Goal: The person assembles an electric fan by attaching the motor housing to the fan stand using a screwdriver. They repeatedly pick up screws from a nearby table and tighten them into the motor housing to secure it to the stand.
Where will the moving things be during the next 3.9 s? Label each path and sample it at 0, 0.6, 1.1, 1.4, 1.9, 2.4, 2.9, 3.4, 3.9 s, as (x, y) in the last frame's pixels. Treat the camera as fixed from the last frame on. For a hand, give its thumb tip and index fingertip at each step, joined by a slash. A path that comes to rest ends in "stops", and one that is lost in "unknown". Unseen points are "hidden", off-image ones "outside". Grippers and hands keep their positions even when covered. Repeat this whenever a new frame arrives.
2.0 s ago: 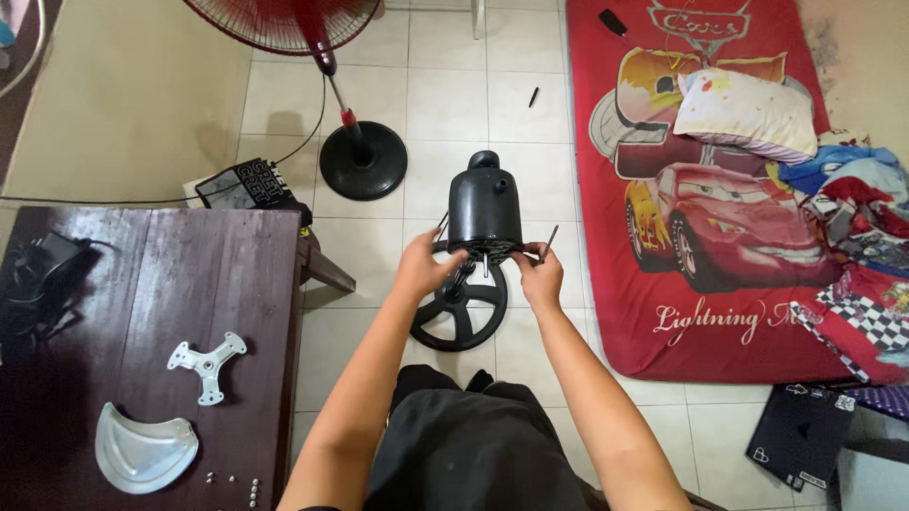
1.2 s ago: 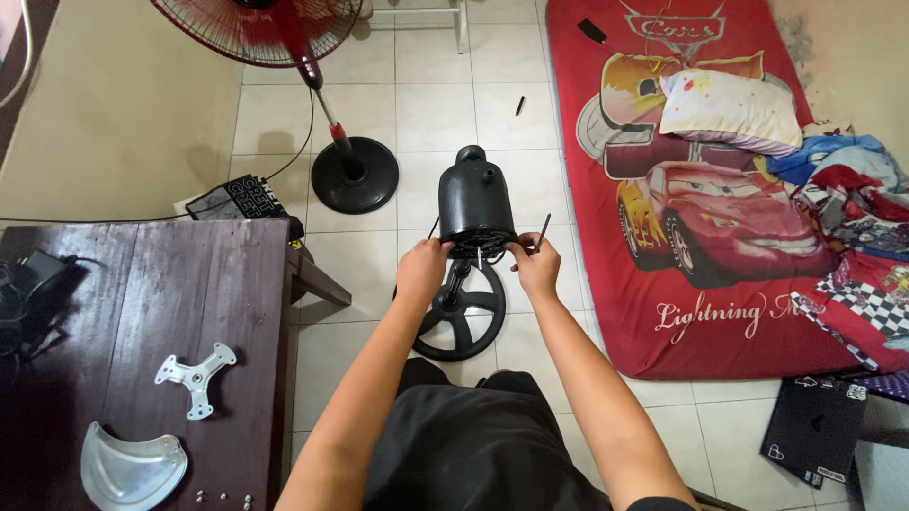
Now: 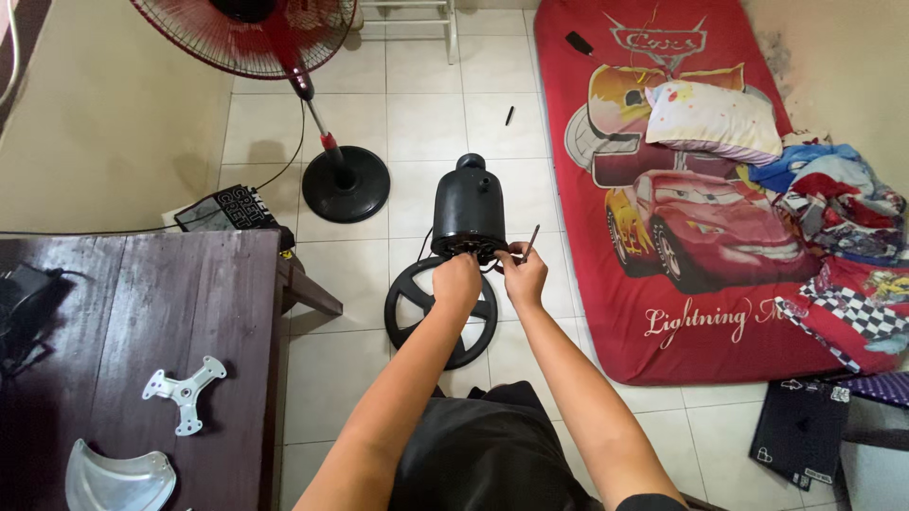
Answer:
black fan motor housing on stand: (469, 210) (457, 208) (443, 197) (447, 195) (448, 195) (448, 198) (447, 204) (438, 215) (438, 215)
yellow and black screwdriver: (530, 246) (520, 241) (492, 226) (500, 219) (500, 220) (502, 217) (499, 220) (505, 235) (491, 315)
left hand: (472, 262)/(467, 271) (462, 256)/(457, 271) (430, 226)/(420, 246) (435, 226)/(422, 243) (433, 219)/(424, 249) (429, 223)/(427, 253) (420, 233)/(430, 254) (402, 265)/(414, 273) (427, 326)/(432, 316)
right hand: (498, 250)/(504, 250) (491, 255)/(500, 253) (476, 219)/(479, 245) (475, 219)/(480, 238) (473, 214)/(486, 236) (474, 214)/(491, 236) (469, 219)/(490, 240) (501, 231)/(496, 250) (484, 327)/(481, 327)

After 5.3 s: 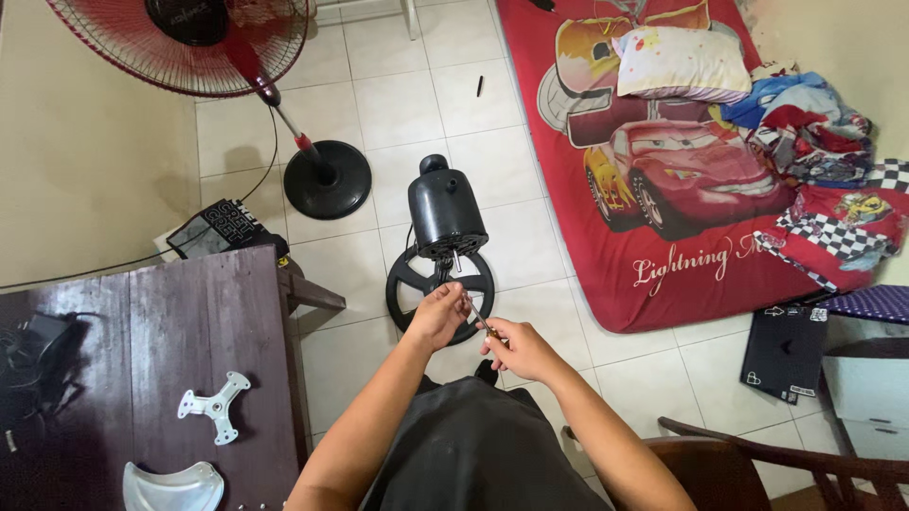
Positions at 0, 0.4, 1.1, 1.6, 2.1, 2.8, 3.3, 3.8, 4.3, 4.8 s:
yellow and black screwdriver: (484, 324) (486, 321) (486, 319) (484, 318) (485, 315) (479, 286) stops
small silver screw: (464, 294) (467, 293) (465, 290) (468, 293) (474, 290) (469, 261) (470, 259) (468, 260) hidden hidden
left hand: (456, 283)/(458, 291) (455, 283)/(459, 284) (456, 283)/(464, 287) (463, 285)/(466, 291) (469, 282)/(467, 282) (467, 255)/(456, 254) (463, 258)/(462, 257) stops
right hand: (489, 339)/(477, 326) (487, 337)/(480, 325) (484, 333)/(479, 319) (484, 330)/(478, 317) (482, 326)/(479, 314) (474, 296)/(474, 288) stops

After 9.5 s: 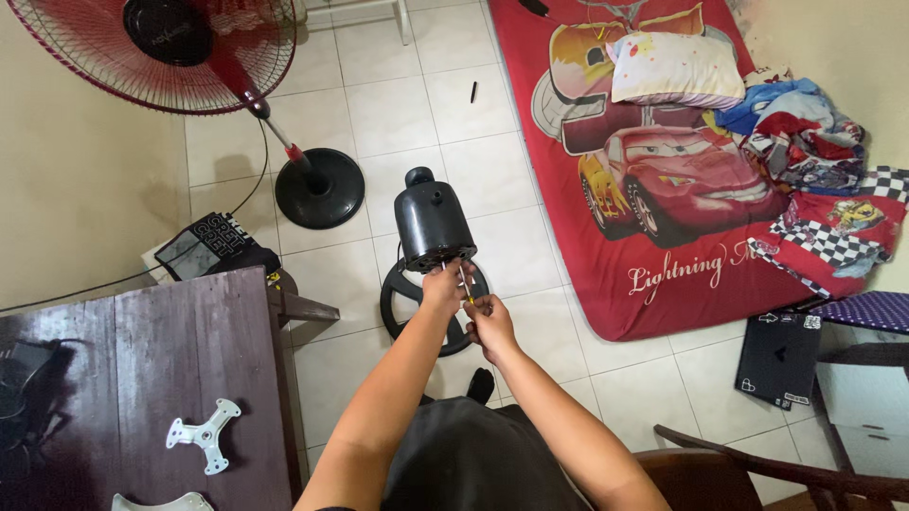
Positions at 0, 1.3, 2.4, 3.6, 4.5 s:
yellow and black screwdriver: (470, 299) (474, 285) (478, 284) (477, 291) (359, 391)
left hand: (458, 259)/(458, 261) (451, 258)/(464, 257) (453, 263)/(465, 260) (463, 264)/(464, 267) (371, 393)/(379, 388)
right hand: (465, 304)/(473, 306) (478, 292)/(476, 300) (474, 286)/(479, 291) (477, 287)/(473, 299) (359, 408)/(358, 399)

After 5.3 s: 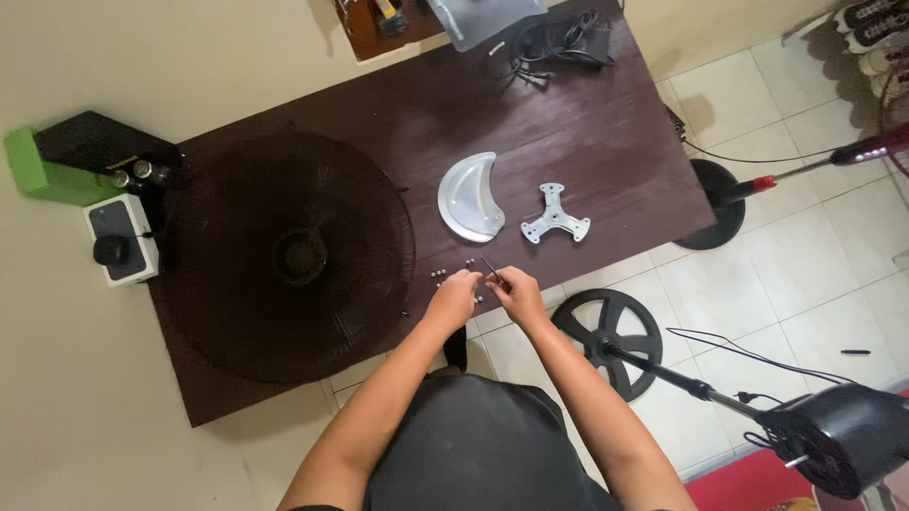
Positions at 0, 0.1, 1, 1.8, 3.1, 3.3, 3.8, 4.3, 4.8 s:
black fan motor housing on stand: (841, 437) (841, 437) (841, 437) (841, 437) (779, 393) (778, 394) (785, 396) stops
yellow and black screwdriver: (496, 274) (487, 272) (568, 300) (769, 444) (769, 449) (765, 447) (759, 445) (751, 442) (760, 445)
left hand: (475, 286)/(481, 279) (464, 279)/(471, 268) (546, 275)/(553, 264) (799, 389)/(763, 362) (823, 416)/(778, 385) (823, 417)/(778, 385) (836, 422)/(784, 381) (835, 433)/(790, 396) (836, 430)/(789, 392)
right hand: (491, 285)/(493, 280) (483, 279)/(485, 274) (564, 304)/(564, 299) (752, 444)/(764, 441) (760, 444)/(775, 444) (757, 444)/(771, 443) (755, 447)/(758, 437) (753, 445)/(736, 437) (761, 452)/(741, 447)

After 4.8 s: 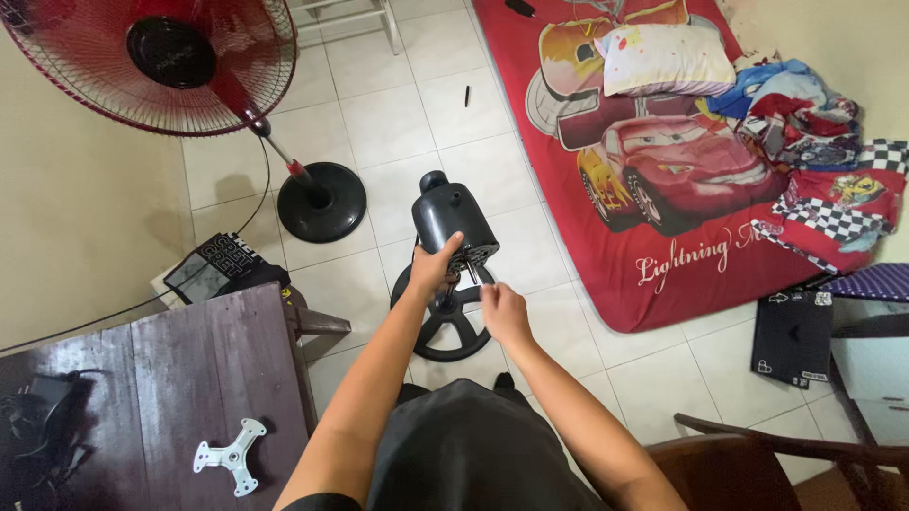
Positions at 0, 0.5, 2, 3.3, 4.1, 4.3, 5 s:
left hand: (460, 236)/(437, 245) (454, 235)/(432, 244) (452, 236)/(429, 242) (446, 235)/(433, 246) (458, 267)/(464, 269) (460, 263)/(463, 263) (458, 261)/(463, 261)

